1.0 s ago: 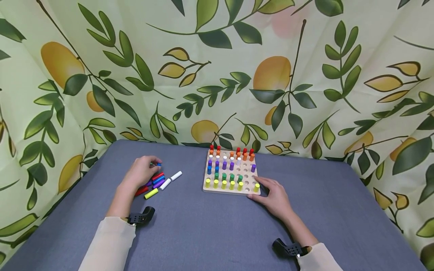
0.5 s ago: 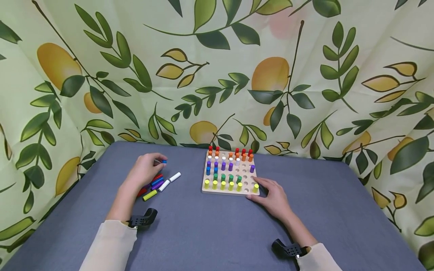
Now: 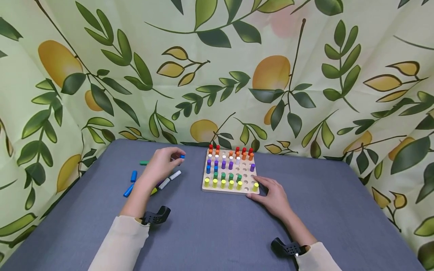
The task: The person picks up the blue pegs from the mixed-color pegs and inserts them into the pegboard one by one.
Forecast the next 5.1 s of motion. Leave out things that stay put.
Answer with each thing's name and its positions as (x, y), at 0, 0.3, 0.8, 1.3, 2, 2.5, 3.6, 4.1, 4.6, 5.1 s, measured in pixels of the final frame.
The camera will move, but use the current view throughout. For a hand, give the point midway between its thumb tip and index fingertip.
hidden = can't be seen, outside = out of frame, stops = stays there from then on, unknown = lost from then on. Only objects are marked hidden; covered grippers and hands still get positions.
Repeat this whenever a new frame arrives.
blue cylindrical peg: (182, 157) (196, 153) (218, 148) (225, 157) (224, 159) (224, 162) (223, 166) stops
left hand: (186, 158) (201, 155) (222, 151) (230, 159) (228, 161) (227, 164) (227, 170) stops

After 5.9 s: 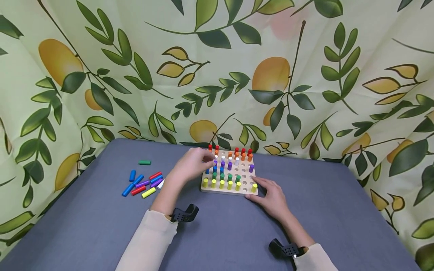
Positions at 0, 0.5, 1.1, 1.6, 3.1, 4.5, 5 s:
blue cylindrical peg: (132, 175) (132, 175) hidden hidden (137, 173) (137, 168) (146, 159)
left hand: (217, 163) (190, 168) (156, 168) (146, 167) (136, 175) (139, 169) (149, 161)

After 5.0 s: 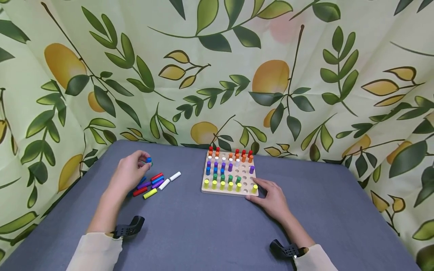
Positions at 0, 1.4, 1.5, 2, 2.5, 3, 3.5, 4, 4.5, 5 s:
blue cylindrical peg: (148, 160) (222, 154) (224, 154) (226, 156) (226, 159) (227, 162) (228, 165) (229, 167) stops
left hand: (150, 162) (225, 156) (228, 157) (230, 159) (231, 161) (232, 165) (233, 167) (233, 170) stops

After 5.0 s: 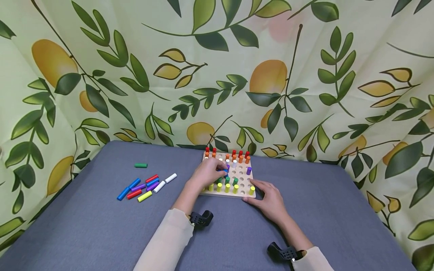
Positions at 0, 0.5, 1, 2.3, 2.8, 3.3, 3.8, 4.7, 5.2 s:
left hand: (229, 173) (230, 174) (230, 175) (214, 167) (182, 169) (151, 175) (136, 176) (136, 182) (137, 182)

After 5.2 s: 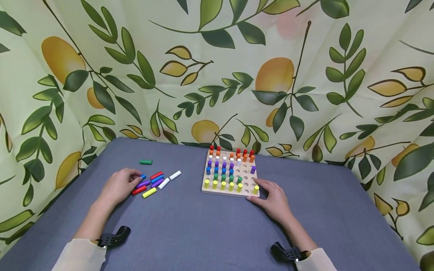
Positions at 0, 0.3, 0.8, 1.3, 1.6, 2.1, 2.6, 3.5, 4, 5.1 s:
blue cylindrical peg: (141, 178) (142, 177) (139, 175) (140, 172) (149, 162) (173, 151) (203, 147) (236, 148) (236, 151) (238, 162)
left hand: (142, 179) (143, 176) (141, 175) (142, 172) (151, 163) (176, 152) (206, 148) (240, 149) (240, 153) (241, 161)

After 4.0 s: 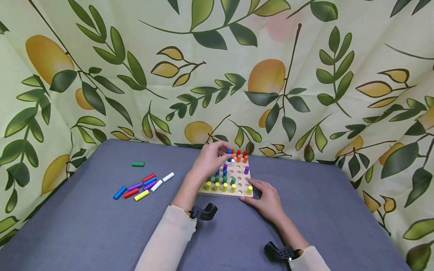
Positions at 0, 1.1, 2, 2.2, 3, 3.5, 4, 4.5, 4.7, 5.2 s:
blue cylindrical peg: (229, 152) (231, 163) (231, 169) (231, 170) (231, 173) stops
left hand: (233, 153) (235, 162) (235, 168) (235, 169) (235, 173) (235, 173) (236, 175) (234, 172) (233, 169) (204, 164)

